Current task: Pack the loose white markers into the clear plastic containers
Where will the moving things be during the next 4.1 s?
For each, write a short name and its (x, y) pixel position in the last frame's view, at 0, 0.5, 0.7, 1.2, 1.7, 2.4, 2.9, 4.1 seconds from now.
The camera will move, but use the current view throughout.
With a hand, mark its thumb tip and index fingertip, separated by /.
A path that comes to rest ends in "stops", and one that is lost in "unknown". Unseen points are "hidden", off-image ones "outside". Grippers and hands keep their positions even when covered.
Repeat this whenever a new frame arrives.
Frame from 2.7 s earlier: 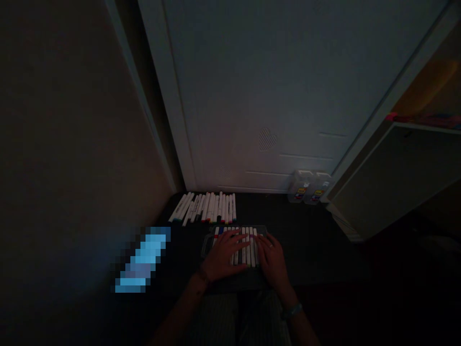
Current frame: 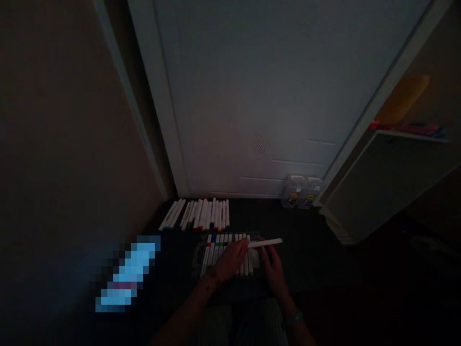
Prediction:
white marker: (264, 243) (274, 243) (273, 238) (263, 242) (264, 242) (254, 251) (254, 254) (254, 256)
left hand: (249, 244)/(250, 252) (252, 248)/(253, 252) (254, 267)/(257, 252) (255, 283)/(253, 247) unknown
right hand: (264, 251)/(263, 237) (283, 245)/(277, 240) (279, 245)/(276, 238) (272, 247)/(267, 242) (272, 246)/(267, 242) (254, 261)/(251, 250) (254, 271)/(252, 256) (258, 266)/(250, 256)

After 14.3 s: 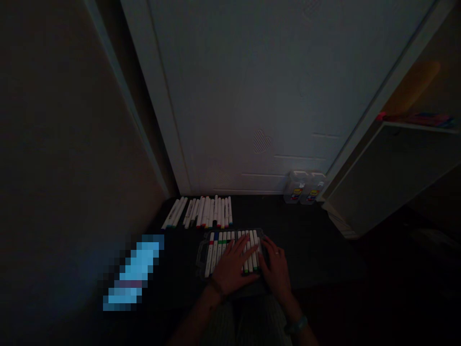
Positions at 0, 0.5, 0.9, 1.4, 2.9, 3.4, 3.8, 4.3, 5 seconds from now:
white marker: (187, 211) (187, 211) (187, 211) (187, 211) (187, 211) (187, 211) (187, 212) (209, 220) (251, 235)
left hand: (257, 277)/(257, 246) (257, 277)/(257, 246) (257, 277)/(256, 245) (257, 277)/(258, 246) (198, 223)/(199, 218) (184, 219)/(183, 220) (186, 219)/(184, 219) unknown

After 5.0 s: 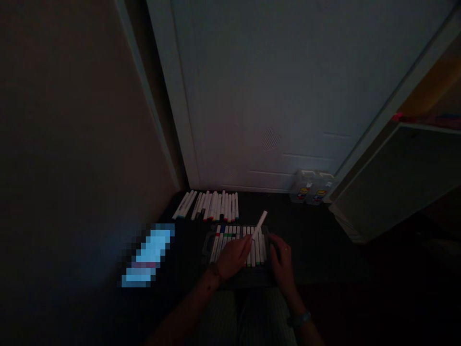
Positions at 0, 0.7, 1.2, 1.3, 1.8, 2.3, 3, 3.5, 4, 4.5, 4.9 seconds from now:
white marker: (258, 227) (275, 249) (274, 240) (271, 240) (265, 244) stops
left hand: (250, 241)/(252, 243) (259, 245)/(256, 259) (261, 252)/(262, 237) (262, 255)/(264, 244) (259, 254)/(263, 246) (259, 253)/(264, 251) (259, 254)/(264, 251) (260, 256)/(265, 254) (224, 253)/(226, 245) (219, 256)/(212, 239) (220, 249)/(213, 231)
right hand: (273, 248)/(270, 237) (287, 246)/(283, 245) (283, 248)/(282, 245) (276, 251)/(274, 246) (262, 259)/(263, 256) (271, 249)/(271, 240) (269, 250)/(266, 238) (269, 251)/(265, 239) (269, 250)/(267, 238) (259, 254)/(266, 235) (266, 250)/(270, 235)

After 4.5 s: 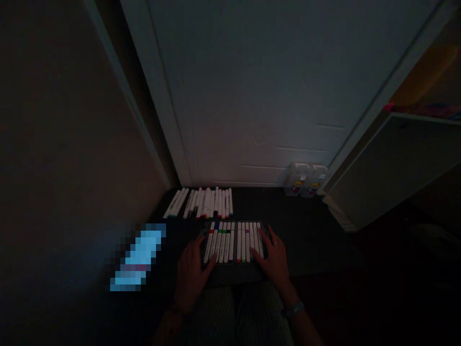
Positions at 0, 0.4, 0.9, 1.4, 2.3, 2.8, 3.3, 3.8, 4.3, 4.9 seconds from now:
clear plastic marker case: (234, 242) (235, 240) (238, 240) (241, 240) (246, 237) (241, 242) (240, 249) stops
left hand: (214, 254)/(205, 237) (213, 247)/(205, 230) (226, 244)/(209, 224) (233, 250)/(218, 229) (252, 260)/(246, 231) (236, 248)/(223, 234) (229, 240)/(225, 230) stops
right hand: (255, 250)/(261, 231) (261, 246)/(264, 230) (268, 244)/(270, 229) (275, 240)/(270, 228) (260, 244)/(257, 229) (263, 239)/(265, 222) (256, 236)/(256, 227) stops

